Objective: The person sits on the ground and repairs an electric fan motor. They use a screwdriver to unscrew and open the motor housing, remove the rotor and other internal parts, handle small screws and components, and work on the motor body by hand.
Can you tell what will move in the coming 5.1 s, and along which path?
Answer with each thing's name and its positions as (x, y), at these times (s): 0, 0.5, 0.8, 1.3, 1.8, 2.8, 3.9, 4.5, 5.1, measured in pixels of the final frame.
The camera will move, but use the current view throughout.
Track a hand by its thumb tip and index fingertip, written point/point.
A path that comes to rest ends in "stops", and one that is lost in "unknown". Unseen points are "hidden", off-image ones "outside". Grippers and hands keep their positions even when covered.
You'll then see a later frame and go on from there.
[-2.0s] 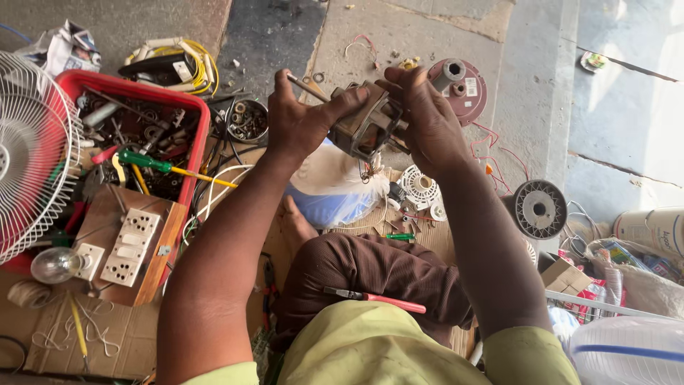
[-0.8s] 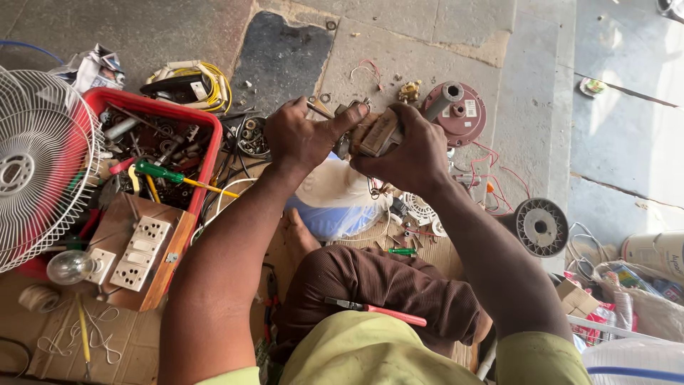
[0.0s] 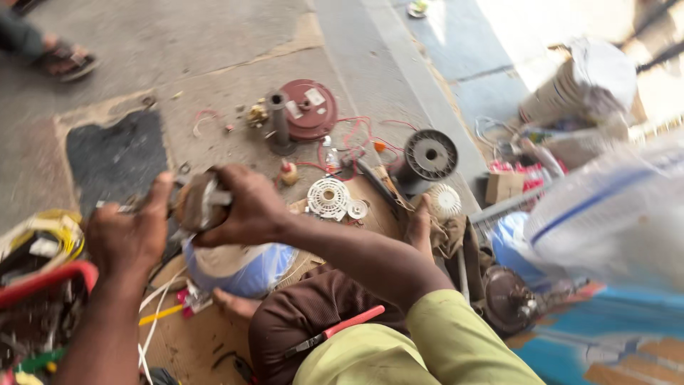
fan motor with copper windings and shaft: (201, 203) (193, 210) (214, 209) (258, 192) (262, 197) (270, 200) (293, 222) (298, 227) (296, 228)
metal motor end cover with link arm: (170, 207) (154, 212) (159, 215) (185, 203) (185, 202) (190, 202) (188, 206) (188, 207) (184, 211)
left hand: (169, 179)/(127, 212) (140, 198)/(115, 225) (145, 197)/(132, 210) (180, 173)/(169, 215) (181, 177)/(175, 207) (184, 174)/(182, 196) (185, 177)/(151, 196) (180, 204)/(179, 194) (175, 211)/(180, 218)
right hand: (200, 241)/(209, 171) (192, 250)/(203, 179) (215, 246)/(221, 175) (250, 233)/(260, 160) (252, 235)/(262, 166) (262, 241)/(271, 183) (297, 226)/(294, 201) (302, 228)/(296, 205) (303, 227)/(295, 208)

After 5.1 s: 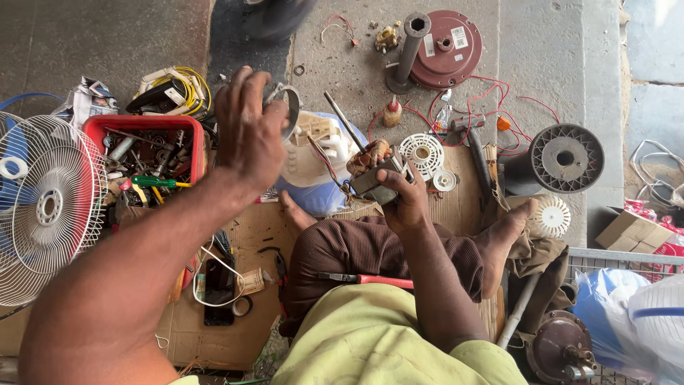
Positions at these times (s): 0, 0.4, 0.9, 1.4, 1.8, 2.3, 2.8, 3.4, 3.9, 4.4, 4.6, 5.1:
fan motor with copper windings and shaft: (376, 171) (373, 184) (366, 188) (365, 190) (366, 189) (360, 190) (393, 177) (449, 195) (435, 175) (407, 172) stops
metal motor end cover with link arm: (285, 109) (285, 125) stops
small steel bowl of washers and nuts: (228, 128) (228, 128) (228, 128) (228, 128) (228, 128) (228, 128) (228, 128) (240, 129) (248, 187) (266, 236) (265, 235) (258, 235)
left hand: (277, 106)/(279, 114) (265, 154)/(262, 145) (275, 171)/(265, 159) (277, 176)/(269, 154) (276, 177)/(273, 158) (336, 200)/(337, 183) (249, 177)/(247, 174) (248, 138)/(254, 142) (260, 209)/(263, 201) (281, 247)/(281, 241) (272, 246)/(280, 247) (287, 243)/(277, 244)
right hand: (384, 173)/(384, 152) (386, 205)/(372, 155) (378, 222)/(370, 155) (376, 225)/(366, 158) (377, 224)/(369, 157) (369, 227)/(357, 158) (419, 188)/(394, 149) (483, 200)/(460, 171) (463, 183)/(440, 159) (433, 179)/(414, 158) (432, 175)/(412, 156) (431, 177)/(417, 161)

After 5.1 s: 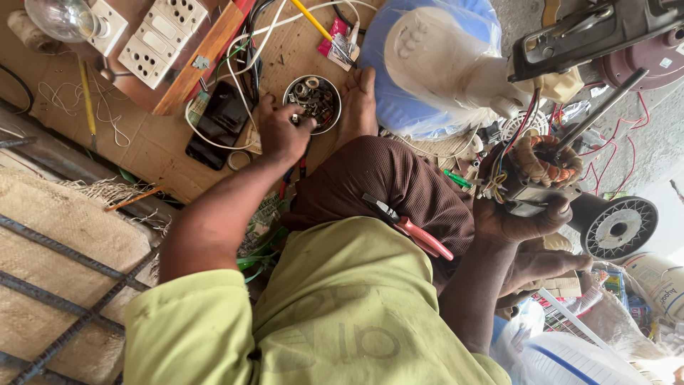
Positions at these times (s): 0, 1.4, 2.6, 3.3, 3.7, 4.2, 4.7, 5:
fan motor with copper windings and shaft: (538, 171) (497, 166) (484, 159) (499, 160) (502, 162) (505, 162) (478, 153) (456, 142)
left hand: (316, 118)/(303, 110) (308, 121)/(311, 110) (331, 65)/(336, 33) (417, 85)/(429, 60) (432, 101)/(446, 74) (445, 112)/(460, 87) (443, 150)/(462, 126) (407, 130)/(421, 108)
right hand: (565, 204)/(560, 172) (520, 199)/(510, 147) (480, 204)/(516, 130) (483, 208)/(520, 127) (485, 210)/(523, 129) (490, 208)/(529, 127) (442, 191)/(496, 122) (436, 191)/(487, 115)

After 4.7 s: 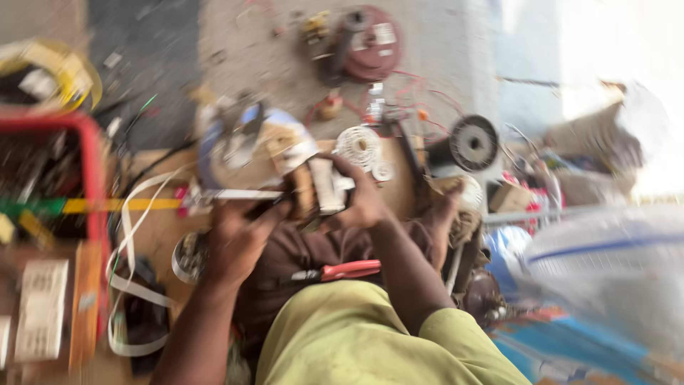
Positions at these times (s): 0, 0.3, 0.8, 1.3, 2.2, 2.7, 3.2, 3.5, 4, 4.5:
fan motor with copper windings and shaft: (318, 188) (299, 194) (341, 178) (343, 164) (339, 169) (307, 200) (318, 204) (311, 206) (335, 191) (331, 177)
left hand: (287, 208)/(284, 186) (264, 214)/(261, 194) (188, 237)/(175, 224) (196, 210)/(171, 187) (285, 186)/(323, 184) (267, 192)/(279, 175) (294, 200)/(287, 178) (290, 205)/(268, 178) (297, 186)/(326, 173) (280, 184)/(331, 187)
right hand: (328, 227)/(320, 159) (311, 234)/(300, 165) (363, 209)/(337, 156) (355, 184)/(349, 136) (356, 187)/(337, 149) (314, 245)/(326, 169) (345, 249)/(324, 177) (347, 250)/(322, 173) (343, 235)/(345, 158) (328, 206)/(335, 147)

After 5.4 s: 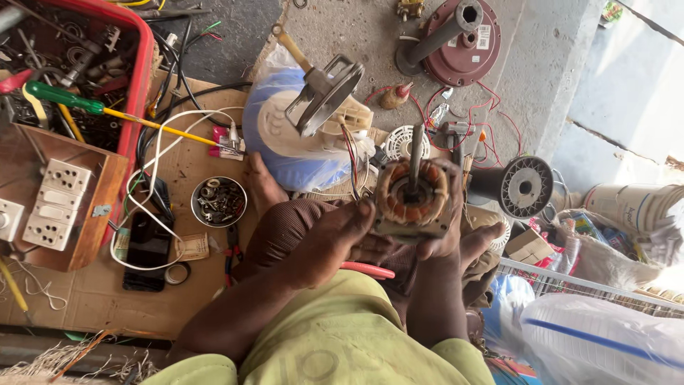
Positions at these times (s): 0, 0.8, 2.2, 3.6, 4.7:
fan motor with copper windings and shaft: (414, 198) (386, 209) (401, 165) (366, 116) (357, 91)
metal motor end cover with link arm: (326, 94) (326, 94) (326, 86) (332, 93) (332, 67)
left hand: (363, 205)/(386, 218) (365, 224)/(364, 198) (305, 121)/(308, 44) (315, 127)/(317, 50) (364, 142)/(319, 34)
right hand: (419, 256)/(435, 163) (379, 260)/(401, 170) (386, 203)/(420, 144) (344, 161)/(380, 99) (421, 72)/(385, 24)

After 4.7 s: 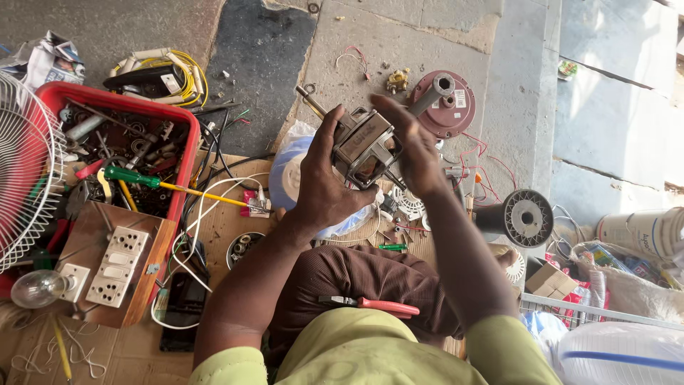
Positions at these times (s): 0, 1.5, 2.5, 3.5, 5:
fan motor with copper windings and shaft: (366, 145) (362, 133) (362, 132) (358, 131) (374, 154)
metal motor end cover with link arm: (346, 128) (337, 122) (337, 119) (334, 121) (351, 138)
left hand: (376, 185)/(334, 107) (380, 166)/(324, 100) (383, 160)/(323, 99) (383, 162)/(321, 100) (393, 182)/(332, 124)
right hand: (413, 125)/(381, 96) (394, 156)/(397, 164) (406, 138)/(398, 169) (400, 147)/(392, 170) (415, 180)/(408, 200)

